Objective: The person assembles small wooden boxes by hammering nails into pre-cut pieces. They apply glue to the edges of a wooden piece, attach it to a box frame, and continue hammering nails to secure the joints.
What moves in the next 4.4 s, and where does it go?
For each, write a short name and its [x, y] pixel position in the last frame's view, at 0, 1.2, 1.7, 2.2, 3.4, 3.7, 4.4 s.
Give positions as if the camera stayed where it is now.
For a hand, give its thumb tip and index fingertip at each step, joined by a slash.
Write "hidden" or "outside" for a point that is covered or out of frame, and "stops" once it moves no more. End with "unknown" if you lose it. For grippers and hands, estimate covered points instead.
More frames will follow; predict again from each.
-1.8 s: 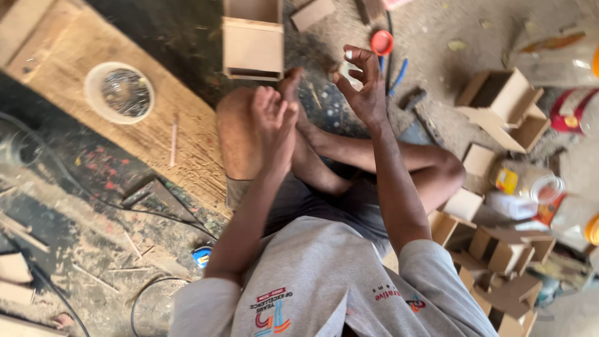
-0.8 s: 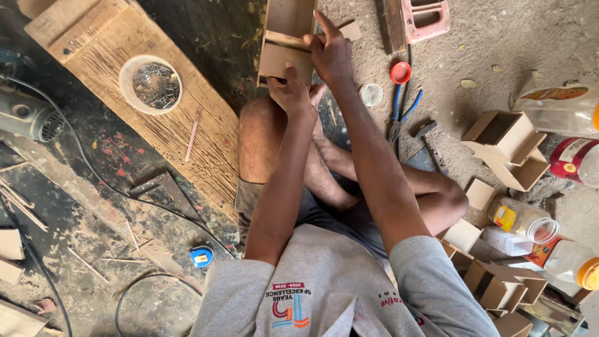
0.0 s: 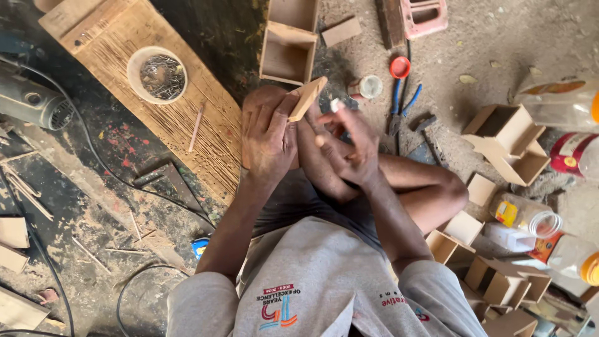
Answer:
small flat wooden panel: [307, 98] [345, 138] [348, 143] [347, 149] [345, 153] [337, 155] [323, 170]
left hand: [294, 114]/[293, 92] [323, 143]/[330, 125] [326, 147]/[331, 130] [324, 151]/[332, 135] [322, 156]/[328, 139] [323, 152]/[324, 140] [314, 170]/[311, 159]
right hand: [319, 136]/[338, 104] [347, 147]/[365, 126] [356, 145]/[381, 121] [342, 160]/[371, 130] [314, 208]/[338, 154] [319, 222]/[341, 164] [299, 226]/[332, 168]

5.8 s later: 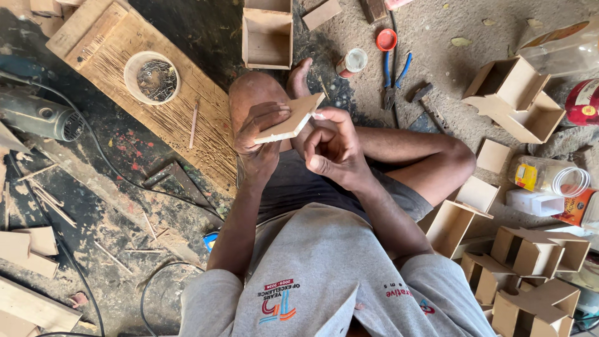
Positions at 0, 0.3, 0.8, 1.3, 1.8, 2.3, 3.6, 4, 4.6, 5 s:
small flat wooden panel: [292, 117] [292, 117] [290, 117] [291, 118] [288, 119] [293, 120] [269, 102] [267, 83] [262, 84] [269, 94]
left hand: [288, 126]/[285, 115] [290, 127]/[286, 116] [287, 126]/[284, 114] [287, 127]/[285, 115] [285, 129]/[282, 118] [289, 129]/[287, 117] [269, 104]/[264, 97] [266, 87]/[261, 80] [266, 91]/[258, 80] [269, 99]/[261, 86]
right hand: [309, 161]/[317, 112] [301, 155]/[315, 112] [298, 153]/[324, 99] [288, 180]/[316, 114] [292, 176]/[327, 105] [295, 150]/[320, 107] [345, 77]/[358, 54] [340, 71]/[355, 62] [349, 68]/[366, 50] [358, 67]/[371, 55]

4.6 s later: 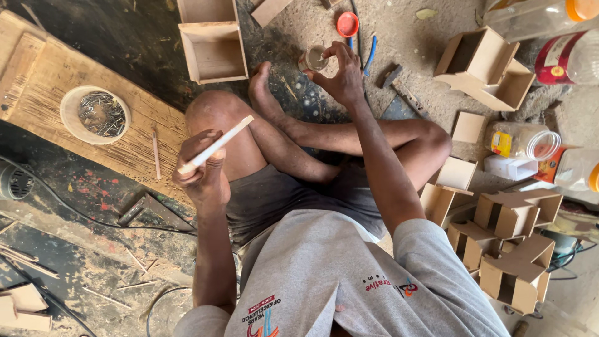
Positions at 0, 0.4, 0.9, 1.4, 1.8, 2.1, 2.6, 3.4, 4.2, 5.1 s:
small flat wooden panel: [216, 145] [227, 153] [248, 167] [252, 177] [257, 182] [258, 186] [259, 193] [256, 194] [241, 202] [215, 200]
left hand: [223, 151]/[211, 143] [228, 158]/[216, 147] [240, 189]/[238, 164] [249, 197]/[243, 173] [250, 208]/[248, 178] [252, 213]/[249, 183] [254, 219]/[250, 188] [247, 223]/[248, 189] [244, 205]/[235, 194] [222, 204]/[208, 188]
right hand: [311, 77]/[326, 55] [320, 83]/[332, 68] [273, 187]/[288, 160] [286, 172]/[302, 152] [285, 179]/[303, 148] [285, 189]/[311, 146] [296, 221]/[300, 185] [271, 257]/[278, 185] [264, 267]/[284, 186] [321, 114]/[337, 90]

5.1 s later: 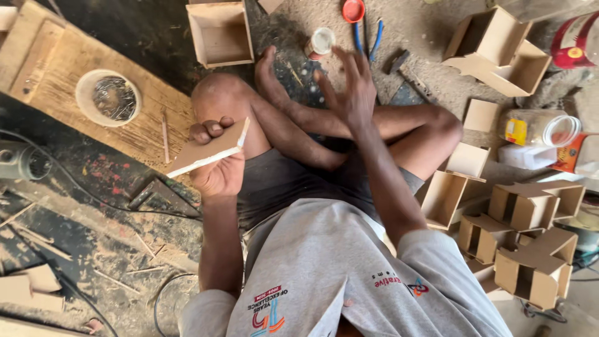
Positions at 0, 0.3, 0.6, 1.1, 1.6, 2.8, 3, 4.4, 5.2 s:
small flat wooden panel: [210, 150] [197, 137] [193, 122] [193, 119] [208, 122] [230, 140] [230, 142] [236, 139] [235, 137]
left hand: [217, 154]/[203, 138] [203, 142]/[190, 127] [197, 123]/[188, 108] [199, 122]/[188, 107] [213, 129]/[200, 111] [232, 144]/[223, 133] [231, 147]/[224, 133] [240, 144]/[230, 134] [239, 141]/[228, 130]
right hand: [319, 78]/[335, 52] [312, 61]/[319, 36] [307, 56]/[320, 41] [310, 54]/[322, 32] [317, 56]/[330, 40] [260, 162]/[275, 111] [262, 162]/[282, 102] [262, 214]/[273, 129] [259, 175]/[280, 106]

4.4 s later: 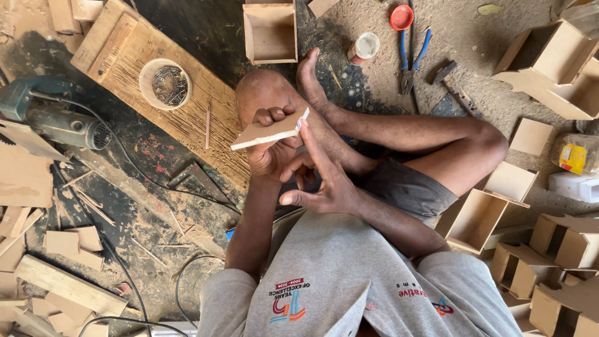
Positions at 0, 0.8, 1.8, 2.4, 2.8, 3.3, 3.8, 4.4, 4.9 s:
small flat wooden panel: [271, 129] [271, 127] [256, 49] [270, 25] [264, 18] stops
two-compartment wooden box frame: [270, 18] [270, 18] [270, 18] outside outside [272, 1] stops
left hand: [275, 135]/[267, 124] [275, 132]/[265, 120] [260, 66]/[255, 59] [269, 29]/[269, 27] [259, 15]/[261, 17] [264, 24]/[264, 35] [292, 24]/[261, 30] [288, 21]/[256, 30] [287, 23]/[252, 29]
right hand: [287, 204]/[308, 123] [289, 167]/[318, 102] [319, 47]/[346, 8] outside outside outside outside outside outside

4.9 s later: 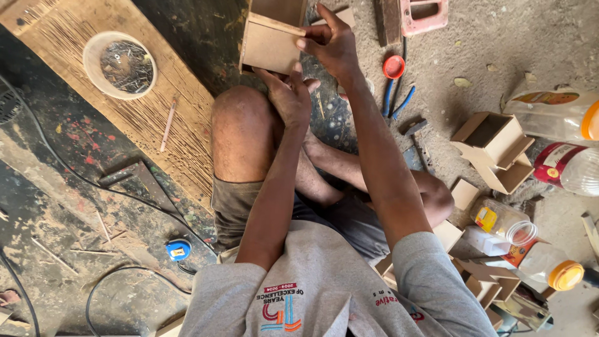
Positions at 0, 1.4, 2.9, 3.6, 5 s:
two-compartment wooden box frame: [276, 24] [290, 49] [280, 37] [265, 27] [277, 36]
left hand: [295, 68]/[253, 59] [301, 67]/[262, 57] [264, 27]/[259, 25] [238, 28]/[235, 27] [263, 25]/[255, 22]
right hand: [291, 35]/outside [297, 38]/[304, 22] [286, 43]/[305, 2] [269, 38]/outside [276, 49]/[278, 23]

